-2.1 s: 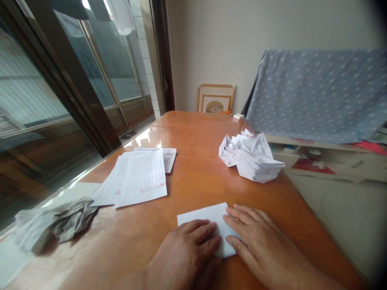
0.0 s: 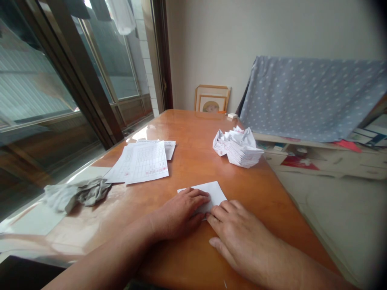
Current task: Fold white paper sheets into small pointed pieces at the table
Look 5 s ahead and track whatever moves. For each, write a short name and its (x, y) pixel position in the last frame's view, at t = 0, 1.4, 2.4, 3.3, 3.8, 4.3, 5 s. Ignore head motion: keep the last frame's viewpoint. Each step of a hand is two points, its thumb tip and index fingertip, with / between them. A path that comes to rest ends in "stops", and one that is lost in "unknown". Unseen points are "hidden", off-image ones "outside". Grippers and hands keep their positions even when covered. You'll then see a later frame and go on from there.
folded white paper sheet: (206, 201) (204, 203) (202, 204) (207, 201) (209, 200) (203, 191) (210, 188)
left hand: (206, 216)/(214, 205) (184, 211)/(210, 204) (186, 216)/(210, 206) (202, 226)/(211, 207) (202, 221)/(212, 206) unknown
right hand: (211, 240)/(210, 225) (198, 258)/(200, 231) (201, 254)/(201, 230) (229, 201)/(235, 207) (226, 199)/(230, 198) (214, 211)/(213, 205) (222, 188)/(216, 188)

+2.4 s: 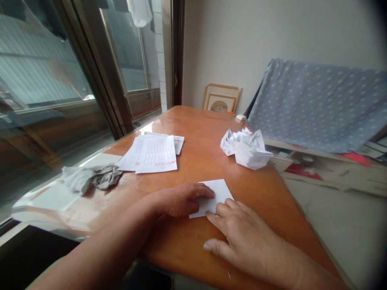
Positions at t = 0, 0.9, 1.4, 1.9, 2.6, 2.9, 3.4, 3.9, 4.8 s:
folded white paper sheet: (210, 198) (215, 195) (216, 195) (211, 186) (221, 183) (232, 181) (230, 181) (228, 180) (232, 187)
left hand: (194, 207)/(217, 201) (209, 218)/(219, 201) (210, 214)/(219, 201) unknown
right hand: (208, 243)/(208, 222) (237, 198)/(241, 205) (234, 195)/(237, 195) (221, 206)/(221, 200) (232, 184)/(225, 183) (241, 180)/(234, 184) (237, 181)/(232, 186) (243, 180)/(236, 179) (247, 181)/(242, 178)

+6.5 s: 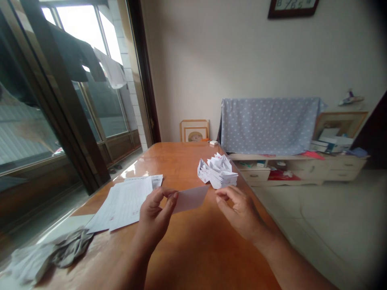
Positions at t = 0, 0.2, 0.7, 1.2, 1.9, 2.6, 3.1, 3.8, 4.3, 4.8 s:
folded white paper sheet: (188, 199) (198, 204) (196, 209) (192, 224) (192, 229) (196, 215) stops
left hand: (177, 196)/(177, 199) (188, 207)/(192, 206) (181, 193)/(183, 196) (183, 212)/(179, 195) (190, 211)/(192, 220) (193, 212)/(191, 209) (190, 214)/(189, 204) (190, 212)/(187, 203) (190, 212)/(187, 203) (190, 211)/(191, 200)
right hand: (221, 200)/(216, 197) (212, 210)/(205, 196) (214, 211)/(203, 207) (212, 225)/(200, 221) (208, 242)/(209, 239) (210, 216)/(215, 222) (209, 224)/(203, 209) (200, 244)/(203, 220) stops

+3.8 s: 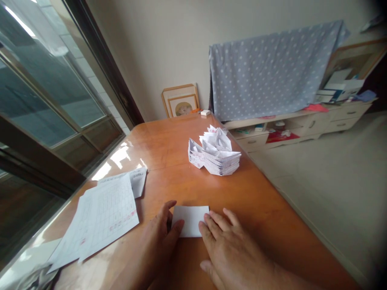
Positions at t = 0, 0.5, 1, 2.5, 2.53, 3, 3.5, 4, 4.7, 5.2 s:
left hand: (180, 220)/(176, 204) (181, 219)/(176, 203) (180, 219)/(180, 202) (191, 232)/(199, 217) (192, 232)/(200, 217) (192, 231)/(200, 216) (193, 232)/(201, 218) (193, 232)/(199, 217) (193, 232)/(199, 219) (195, 236)/(198, 220)
right hand: (198, 263)/(199, 224) (198, 262)/(199, 222) (198, 263)/(200, 223) (202, 263)/(202, 222) (201, 264)/(201, 222) (202, 268)/(201, 224) (201, 280)/(194, 234) (212, 278)/(203, 234) (211, 271)/(201, 239) (212, 278)/(201, 238)

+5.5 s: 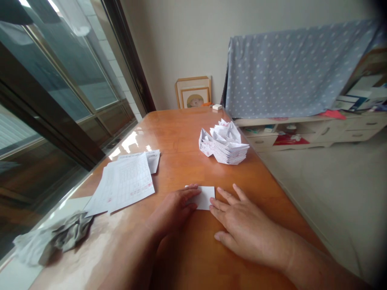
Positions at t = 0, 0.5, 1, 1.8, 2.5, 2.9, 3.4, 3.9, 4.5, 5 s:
folded white paper sheet: (203, 197) (198, 198) (197, 200) (200, 200) (201, 197) (201, 195) (199, 193) (207, 224) (210, 237) (192, 219)
left hand: (194, 207)/(203, 191) (184, 205)/(188, 178) (177, 202)/(182, 180) (194, 214)/(197, 201) (192, 211)/(197, 201) (193, 208)/(197, 202) (189, 193)/(189, 194) (199, 201)/(195, 204) (204, 204)/(198, 210) (186, 191)/(180, 196)
right hand: (216, 235)/(208, 209) (217, 236)/(207, 209) (217, 236)/(208, 213) (212, 210)/(208, 204) (213, 202)/(208, 200) (212, 206)/(203, 189) (214, 191)/(209, 194) (208, 201)/(212, 210) (208, 210)/(215, 215) (215, 207)/(219, 221)

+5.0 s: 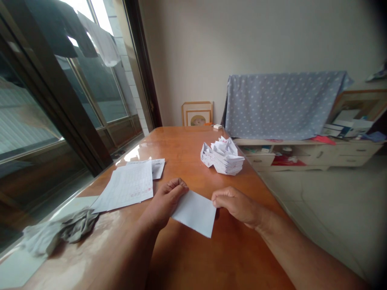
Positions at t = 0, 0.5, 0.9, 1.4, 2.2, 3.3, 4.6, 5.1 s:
folded white paper sheet: (195, 212) (193, 203) (207, 214) (205, 226) (214, 213) (208, 217) (197, 206) (199, 211)
left hand: (190, 187)/(185, 192) (184, 181)/(180, 188) (194, 194)/(193, 199) (202, 204)/(200, 208) (196, 203)/(196, 206) (202, 197)/(199, 201) (190, 182)/(187, 190) (194, 185)/(191, 192)
right hand: (215, 204)/(218, 215) (216, 192)/(214, 202) (214, 192)/(220, 201) (207, 201)/(212, 209) (216, 188)/(223, 197) (213, 194)/(217, 200) (216, 186)/(211, 194) (208, 195)/(204, 199)

